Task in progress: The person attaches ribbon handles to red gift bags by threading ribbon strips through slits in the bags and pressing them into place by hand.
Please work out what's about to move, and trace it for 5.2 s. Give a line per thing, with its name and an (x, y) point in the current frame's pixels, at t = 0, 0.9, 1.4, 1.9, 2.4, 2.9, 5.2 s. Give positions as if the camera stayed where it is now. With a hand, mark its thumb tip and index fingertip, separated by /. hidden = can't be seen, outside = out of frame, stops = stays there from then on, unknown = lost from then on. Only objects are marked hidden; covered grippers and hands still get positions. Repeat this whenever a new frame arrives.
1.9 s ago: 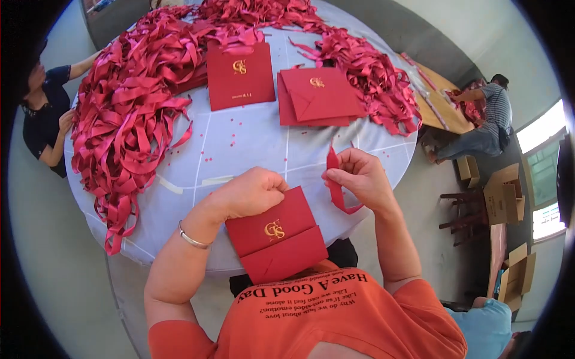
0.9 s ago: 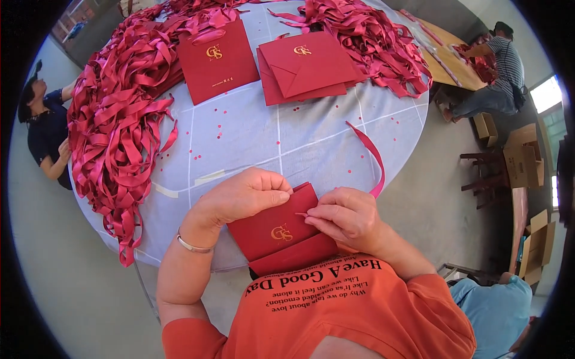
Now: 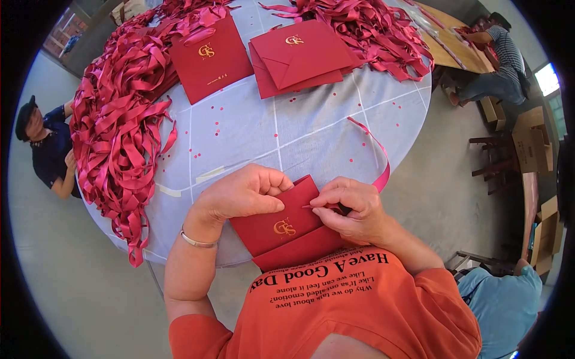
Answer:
red paper gift bag with gold logo: (285, 227) (287, 227) (287, 227) (291, 224) (297, 227) (300, 232) (314, 242)
pink satin ribbon strip: (385, 175) (387, 175) (388, 176) (391, 171) (392, 166) (392, 172) (363, 208)
left hand: (283, 210)/(293, 200) (279, 210)/(306, 188) (279, 208)/(292, 197) (288, 201)/(295, 194) (286, 206)/(306, 196) (290, 215)/(308, 205) (302, 218)/(301, 217)
right hand: (317, 210)/(316, 203) (319, 192)/(320, 186) (320, 197)/(320, 190) (322, 188)/(324, 184) (330, 190)/(331, 187) (333, 199)/(334, 196) (301, 192)/(297, 194)

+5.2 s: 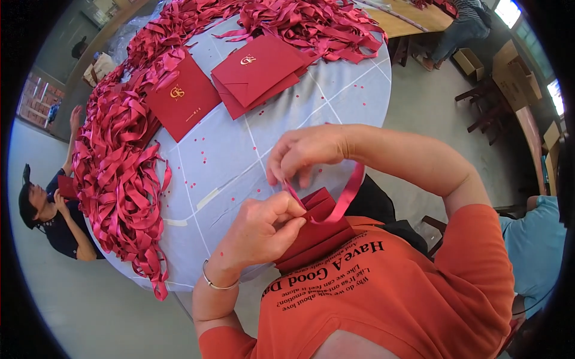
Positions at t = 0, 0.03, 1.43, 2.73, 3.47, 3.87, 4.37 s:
red paper gift bag with gold logo: (312, 233) (312, 234) (303, 226) (315, 218) (314, 224) (312, 224) (307, 227)
pink satin ribbon strip: (351, 190) (352, 190) (338, 183) (309, 175) (299, 174) stops
left hand: (295, 214)/(293, 212) (297, 215)/(295, 213) (294, 199)/(290, 197) (275, 211)/(280, 209) (281, 204)/(287, 206) (280, 204)/(289, 207) (276, 210)/(287, 211)
right hand: (289, 191)/(287, 195) (283, 183)/(283, 187) (379, 207)/(359, 188) (324, 175)/(320, 171) (306, 215)/(308, 209) (304, 207)/(307, 203) (301, 210)/(307, 206)

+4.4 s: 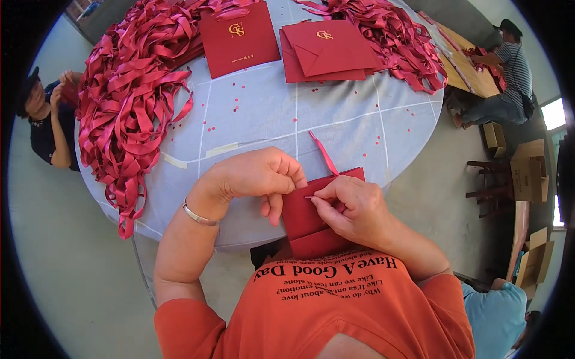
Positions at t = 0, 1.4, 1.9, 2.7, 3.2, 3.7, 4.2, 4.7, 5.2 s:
red paper gift bag with gold logo: (316, 220) (321, 222) (334, 224) (340, 223) (335, 227) (341, 225) (339, 225) (329, 221) (273, 202)
pink satin ribbon strip: (330, 164) (364, 202) (347, 207) (349, 205) (336, 220) (341, 229) (338, 222) (332, 207) (306, 171)
left hand: (293, 191)/(301, 197) (295, 193)/(304, 193) (300, 197)/(302, 189) (302, 210)/(293, 204) (301, 208)/(292, 201) (309, 215)/(327, 198) (308, 214)/(314, 208) (298, 201)/(298, 190) (287, 148)/(291, 154)
right hand: (317, 201)/(326, 199) (307, 205)/(310, 206) (319, 182)/(313, 168) (306, 198)/(301, 193) (303, 197)/(293, 182) (301, 157)/(300, 134) (300, 143)/(306, 124) (334, 128)/(337, 120) (329, 211)/(328, 202)

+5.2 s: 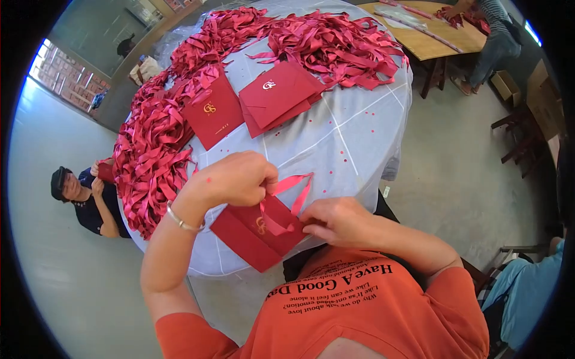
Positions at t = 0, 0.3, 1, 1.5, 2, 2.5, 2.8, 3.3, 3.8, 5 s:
red paper gift bag with gold logo: (258, 231) (261, 225) stops
pink satin ribbon strip: (279, 202) (279, 195) (278, 200) (290, 197) (289, 194) (296, 198) (301, 194) (294, 199) (283, 199) (284, 208)
left hand: (257, 189)/(263, 192) (242, 177)/(251, 166) (276, 202)/(239, 183) (276, 203)/(238, 182) (271, 209)/(238, 179) (309, 242)/(273, 203) (307, 243)/(270, 202) (310, 246)/(269, 204) (308, 242)/(262, 202) (310, 243)/(262, 200)
right hand: (309, 229)/(306, 221) (330, 187)/(328, 179) (316, 192)/(318, 185) (332, 172)/(335, 166) (334, 165)/(337, 160) (335, 181)/(340, 179) (343, 172)/(340, 165) (331, 193)/(322, 188) (284, 210)/(300, 204) (308, 214)/(304, 207)

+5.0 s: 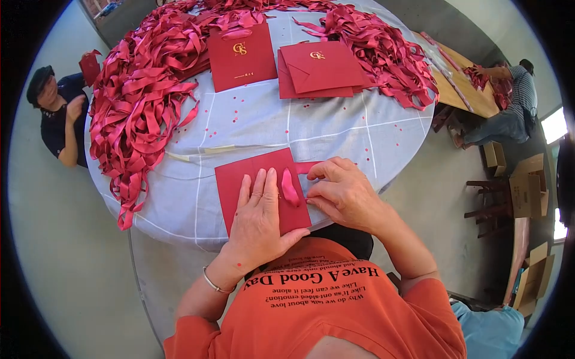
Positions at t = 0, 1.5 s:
red paper gift bag with gold logo: (262, 195) (248, 177)
pink satin ribbon strip: (291, 187) (304, 114)
left hand: (304, 232)/(274, 170) (191, 172)/(200, 152)
right hand: (315, 201)/(315, 193) (362, 120)/(358, 118)

